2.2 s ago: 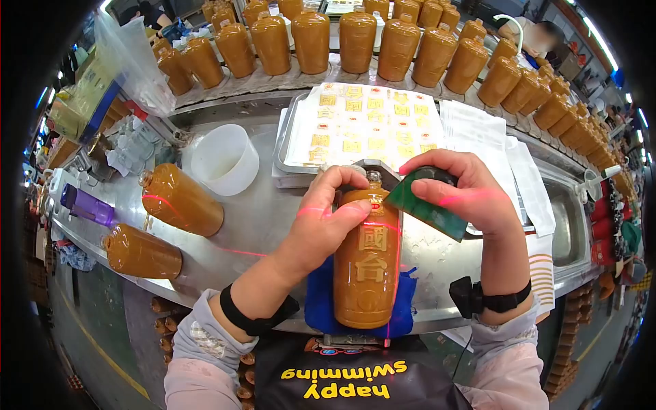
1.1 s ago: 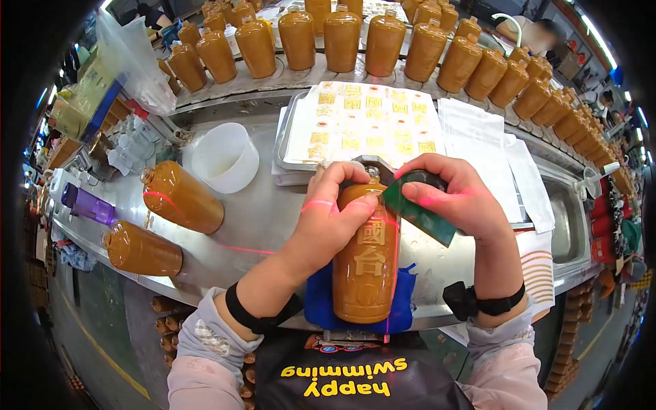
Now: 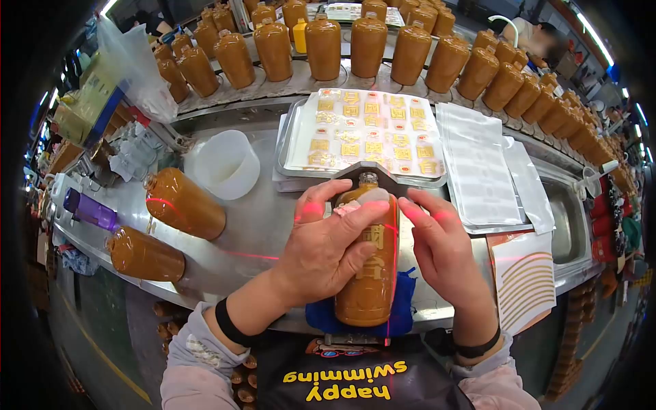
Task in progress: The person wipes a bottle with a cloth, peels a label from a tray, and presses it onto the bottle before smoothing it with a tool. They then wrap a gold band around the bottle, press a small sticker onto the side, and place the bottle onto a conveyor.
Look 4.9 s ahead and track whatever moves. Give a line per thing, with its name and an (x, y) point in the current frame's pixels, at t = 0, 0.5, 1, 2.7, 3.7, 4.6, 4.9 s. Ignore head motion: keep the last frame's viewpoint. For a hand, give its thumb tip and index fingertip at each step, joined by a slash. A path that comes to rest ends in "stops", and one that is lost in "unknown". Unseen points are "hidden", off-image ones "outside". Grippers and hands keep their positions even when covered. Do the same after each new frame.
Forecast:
amber ceramic bottle with gold characters: (367, 255) (353, 244) (360, 233) hidden (347, 238) (338, 231) (340, 241)
left hand: (370, 247)/(382, 205) (312, 254)/(312, 209) (344, 263)/(359, 225) (348, 264)/(362, 225) (328, 232)/(312, 184) (362, 334)/(375, 276) (343, 293)/(347, 226)
right hand: (422, 237)/(403, 204) (418, 301)/(420, 283) (403, 302)/(412, 287) (397, 294)/(402, 284) (373, 281)/(375, 244) (377, 212)/(384, 194) (387, 205)/(391, 197)

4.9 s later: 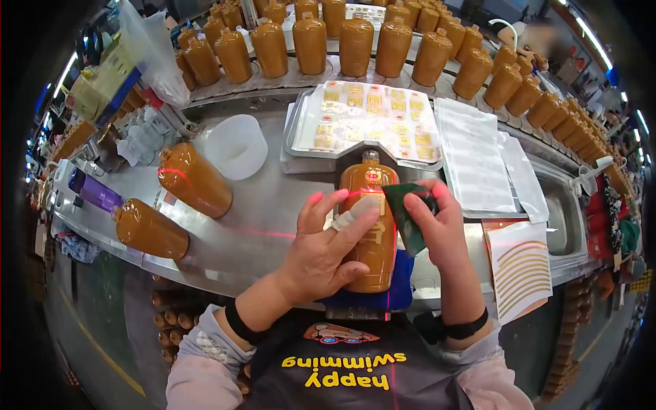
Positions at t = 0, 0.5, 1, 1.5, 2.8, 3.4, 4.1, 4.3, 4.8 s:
amber ceramic bottle with gold characters: (369, 225) (366, 219) (362, 213) (353, 204) (365, 220) (363, 219) (371, 225) stops
green plastic scraper: (409, 213) (409, 214) (404, 135) (408, 196) hidden hidden hidden hidden hidden
translucent white cover sheet: (473, 156) (473, 156) (473, 156) (473, 156) (463, 158) (476, 172) (516, 190) (592, 251) hidden
left hand: (372, 271)/(374, 213) (363, 230)/(376, 187) (351, 232)/(341, 178) (360, 265)/(381, 221) (371, 296)/(342, 215) (365, 293)/(328, 211) (371, 292)/(332, 210) (369, 289)/(331, 210) (366, 290)/(327, 212)
right hand: (405, 197)/(408, 191) (408, 199)/(411, 195) (398, 138)/(406, 125) (403, 180)/(407, 174) (474, 114)/(463, 102) (484, 142)/(486, 140) (555, 196)/(555, 187) (590, 283)/(589, 276) (579, 274)/(578, 270)

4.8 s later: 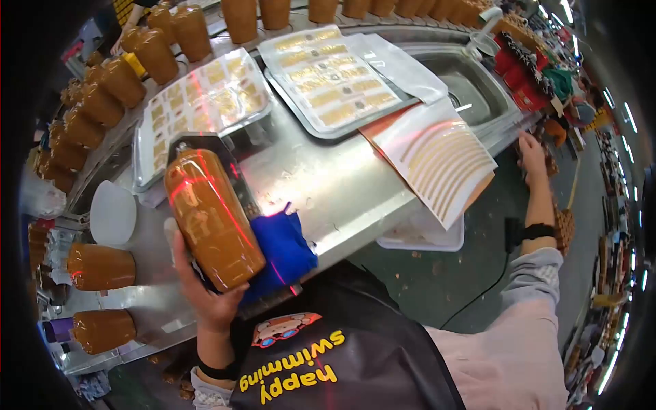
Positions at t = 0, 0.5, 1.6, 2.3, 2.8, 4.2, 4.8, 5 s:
amber ceramic bottle with gold characters: (212, 218) (211, 218) (212, 219) (212, 218) (214, 217) (200, 225) stops
gold band decal with green emblem: (305, 40) (308, 41) (356, 32) (402, 73) (340, 36) (224, 251) (228, 246) (231, 244)
sheet of gold band decals: (333, 82) (333, 82) (347, 76) (335, 77) stops
left hand: (248, 286)/(174, 234) (258, 289)/(180, 233) (259, 294)/(183, 236) (254, 287)/(182, 235) (256, 282)/(185, 230) (199, 265)/(203, 270) stops
right hand: (520, 135)/(517, 132) (341, 36)/(341, 29) (378, 34)/(382, 33) (410, 69)/(414, 67) (358, 25)/(368, 27) (267, 223)/(278, 227) (263, 220)/(275, 223) (265, 217)/(266, 214)

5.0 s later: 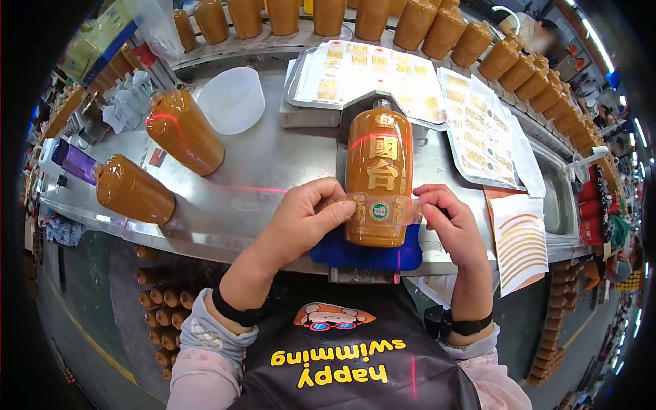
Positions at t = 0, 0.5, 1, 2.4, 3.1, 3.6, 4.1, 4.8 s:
left hand: (350, 209)/(342, 213) (351, 207)/(343, 214) (349, 206)/(342, 210) (370, 216)/(346, 153) (356, 248)/(351, 165) (368, 198)/(350, 148) (375, 249)/(352, 192) (383, 258)/(365, 199)
right hand: (422, 209)/(418, 206) (401, 211)/(410, 168) (399, 209)/(412, 168) (397, 222)/(414, 167) (403, 229)/(412, 171) (400, 213)/(408, 169) stops

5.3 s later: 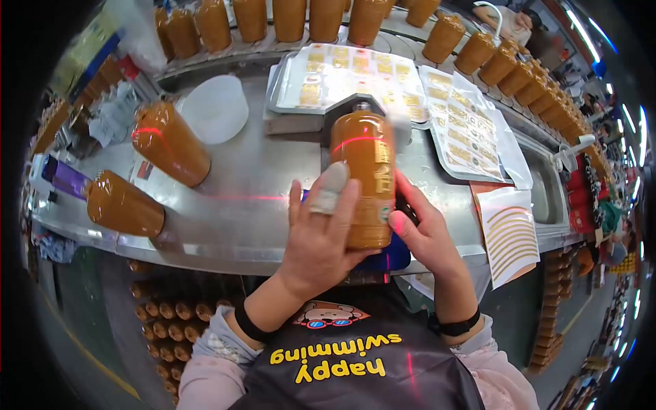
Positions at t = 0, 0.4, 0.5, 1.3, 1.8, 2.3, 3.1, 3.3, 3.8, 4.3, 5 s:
green plastic scraper: hidden hidden hidden (441, 202) (441, 202) (441, 202) (426, 231) (432, 230) (431, 220) (418, 222) (428, 200)
gold band decal with green emblem: (371, 212) (360, 210) (362, 212) (375, 213) (376, 213) (370, 212) (381, 213) (387, 214) (378, 214) (377, 214) (363, 211)
left hand: (370, 245)/(351, 181) (363, 253)/(328, 183) (360, 251)/(324, 184) (374, 253)/(359, 187) (370, 252)/(376, 200) (369, 250)/(382, 211) (374, 248)/(373, 202) (372, 246)/(390, 212) (375, 247)/(380, 194) (363, 242)/(372, 205) (367, 248)/(331, 182)
right hand: (388, 215)/(394, 172) (408, 212)/(410, 175) (412, 214)/(411, 177) (411, 220)/(412, 213) (416, 220)/(415, 211) (412, 218)/(407, 209) (424, 217)/(414, 199) (426, 216)/(419, 198) (426, 205)/(420, 191) (412, 206)/(411, 196) (415, 195)/(422, 184)

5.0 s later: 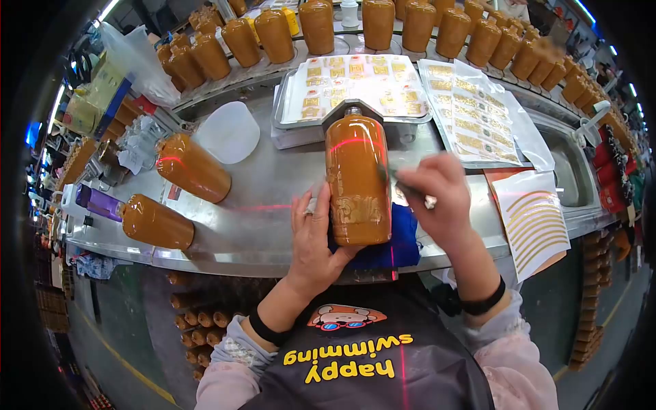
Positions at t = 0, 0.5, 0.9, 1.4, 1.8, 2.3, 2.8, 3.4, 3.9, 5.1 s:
green plastic scraper: (407, 190) (380, 214) (402, 217) (399, 206) (372, 215) (362, 254) (366, 211) (339, 250) (396, 215) (399, 226)
left hand: (366, 244)/(323, 185) (365, 245)/(325, 186) (359, 239)/(356, 205) (360, 246)/(356, 208) (362, 245)/(324, 182) (363, 244)/(320, 177) (364, 243)/(317, 179) (350, 254)/(318, 180) (357, 243)/(331, 191) (359, 261)/(368, 227)
right hand: (406, 187)/(407, 175) (388, 242)/(386, 226) (400, 206)/(400, 208) (394, 223)/(402, 202) (384, 217)/(384, 199) (376, 256)/(360, 237) (375, 238)/(365, 214) (370, 259)/(355, 240) (405, 199)/(407, 196) (400, 214)/(400, 212)

